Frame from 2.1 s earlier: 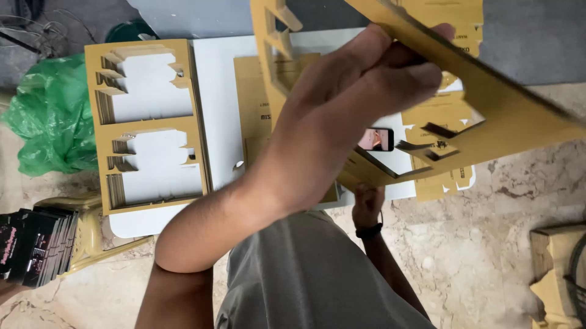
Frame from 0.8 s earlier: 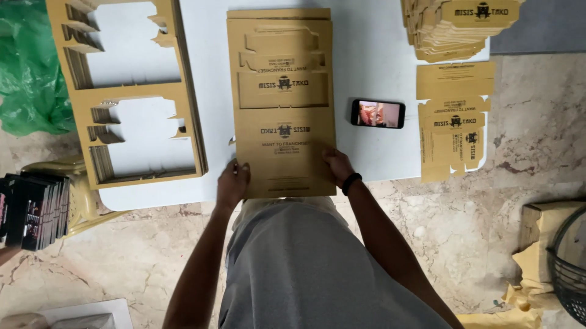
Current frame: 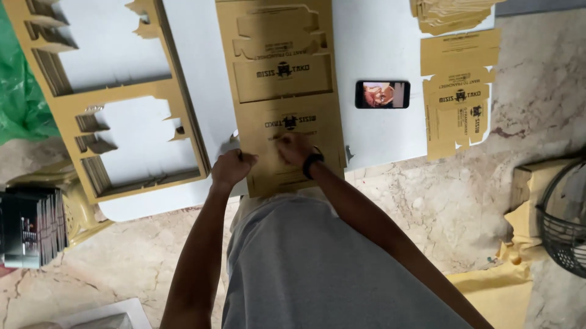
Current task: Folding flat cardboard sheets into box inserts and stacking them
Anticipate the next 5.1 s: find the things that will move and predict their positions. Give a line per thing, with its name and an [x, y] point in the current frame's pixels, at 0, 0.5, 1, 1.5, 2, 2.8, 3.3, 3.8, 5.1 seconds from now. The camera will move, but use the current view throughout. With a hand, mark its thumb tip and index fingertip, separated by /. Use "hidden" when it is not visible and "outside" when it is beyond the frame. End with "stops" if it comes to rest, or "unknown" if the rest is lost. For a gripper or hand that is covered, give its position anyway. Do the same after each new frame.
left hand: [257, 158]/[244, 162] [247, 142]/[246, 139] [250, 124]/[241, 134] [249, 129]/[241, 135] [253, 110]/[246, 126] [262, 127]/[250, 137] [253, 125]/[237, 137] [247, 122]/[236, 131] [255, 158]/[243, 154]
right hand: [273, 146]/[276, 151] [258, 130]/[268, 151] [256, 130]/[264, 140] [256, 128]/[261, 141] [260, 121]/[265, 140] [266, 141]/[270, 150] [266, 126]/[269, 137] [262, 116]/[266, 134] [260, 152]/[272, 161]

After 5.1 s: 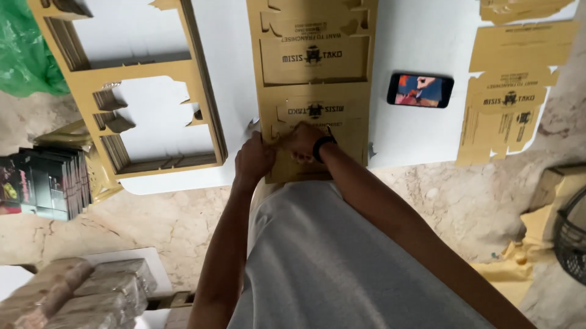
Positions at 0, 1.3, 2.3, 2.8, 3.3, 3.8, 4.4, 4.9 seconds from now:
left hand: [274, 150]/[262, 144] [272, 167]/[262, 167] [278, 132]/[270, 134] [297, 132]/[289, 134] [273, 116]/[263, 110] [300, 125]/[298, 111] [272, 127]/[247, 117] [285, 165]/[286, 176]
right hand: [280, 150]/[291, 158] [278, 150]/[296, 153] [287, 150]/[292, 161] [291, 147]/[298, 153] [281, 110]/[286, 130] [286, 118]/[288, 134] [314, 143]/[323, 162] [309, 170]/[328, 173]

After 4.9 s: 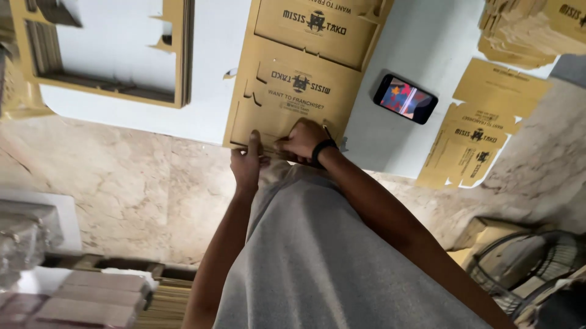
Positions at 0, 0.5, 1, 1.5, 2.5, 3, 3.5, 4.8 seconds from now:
left hand: [251, 131]/[248, 146] [263, 146]/[262, 158] [271, 141]/[258, 153] [293, 148]/[289, 152] [312, 162]/[306, 148] [306, 132]/[345, 104] [324, 96]/[346, 82] [333, 92]/[301, 36]
right hand: [276, 145]/[294, 154] [273, 144]/[289, 152] [277, 145]/[289, 153] [279, 146]/[294, 152] [324, 159]/[317, 168] [327, 158]/[323, 171] [346, 116]/[351, 108] [338, 75]/[350, 88]

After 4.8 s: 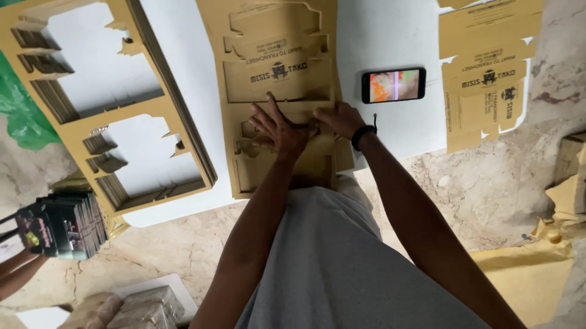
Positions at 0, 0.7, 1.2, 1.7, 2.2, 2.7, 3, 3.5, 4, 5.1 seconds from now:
left hand: [315, 122]/[266, 97] [324, 133]/[276, 99] [313, 124]/[271, 105] [310, 124]/[271, 103] [312, 124]/[272, 103] [311, 120]/[272, 102] [309, 117]/[273, 102] [287, 115]/[272, 101] [312, 138]/[275, 105] [309, 123]/[271, 103]
right hand: [311, 110]/[331, 108] [327, 141]/[335, 131] [329, 145]/[331, 140] [323, 147]/[328, 144] [319, 148]/[333, 145] [322, 148]/[338, 154] [324, 154]/[337, 153] [317, 153]/[329, 158] [327, 154]/[329, 150] [323, 120]/[324, 133]

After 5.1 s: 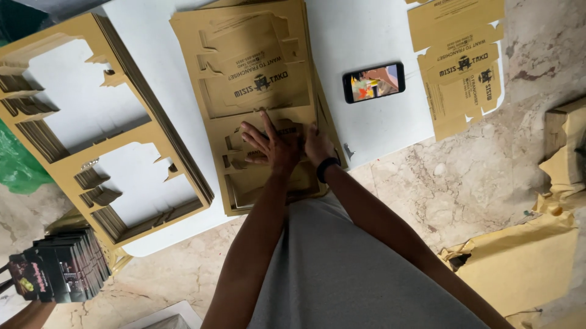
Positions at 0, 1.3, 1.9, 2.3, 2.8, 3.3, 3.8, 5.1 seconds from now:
die-cut brown cardboard sheet frames: [262, 115] [268, 112] [269, 110] [269, 110] [275, 112] [273, 115] [277, 113] [131, 215]
left hand: [300, 127]/[260, 112] [248, 137]/[226, 97] [242, 138]/[222, 115] [240, 139]/[225, 115] [247, 137]/[232, 117] [247, 141]/[234, 116] [260, 143]/[247, 114] [85, 270]/[11, 258]
right hand: [313, 122]/[315, 135] [303, 115]/[307, 114] [319, 111]/[313, 117] [322, 111]/[318, 120] [328, 108]/[323, 115] [274, 174]/[268, 154] [302, 118]/[303, 96] [220, 188]/[200, 148]

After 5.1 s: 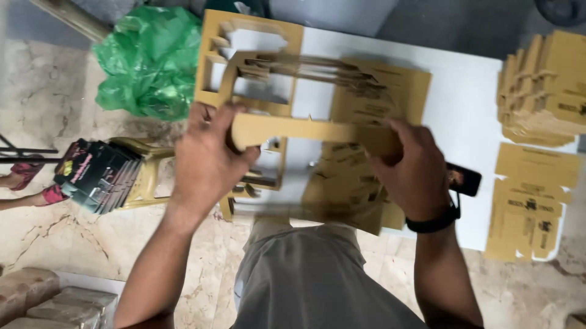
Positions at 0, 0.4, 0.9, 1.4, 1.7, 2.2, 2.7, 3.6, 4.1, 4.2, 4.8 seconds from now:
die-cut brown cardboard sheet frames: [313, 132] [240, 118] [235, 87] [252, 102] [249, 97] stops
left hand: [252, 148]/[241, 106] [196, 128]/[186, 96] [194, 95]/[189, 68] [218, 111]/[216, 94] [217, 108]/[217, 88] [268, 171]/[270, 157] [316, 197]/[313, 178] [335, 200]/[330, 183] [351, 197]/[339, 194] [348, 193]/[344, 195] [410, 199]/[407, 200]
right hand: [371, 154]/[387, 119] [293, 140]/[308, 110] [278, 112]/[290, 85] [280, 124]/[294, 108] [271, 118]/[290, 87] [360, 182]/[369, 160] [355, 200]/[375, 187] [413, 197]/[420, 177] [392, 196]/[394, 190] [392, 199]/[393, 197] [433, 220]/[428, 214]

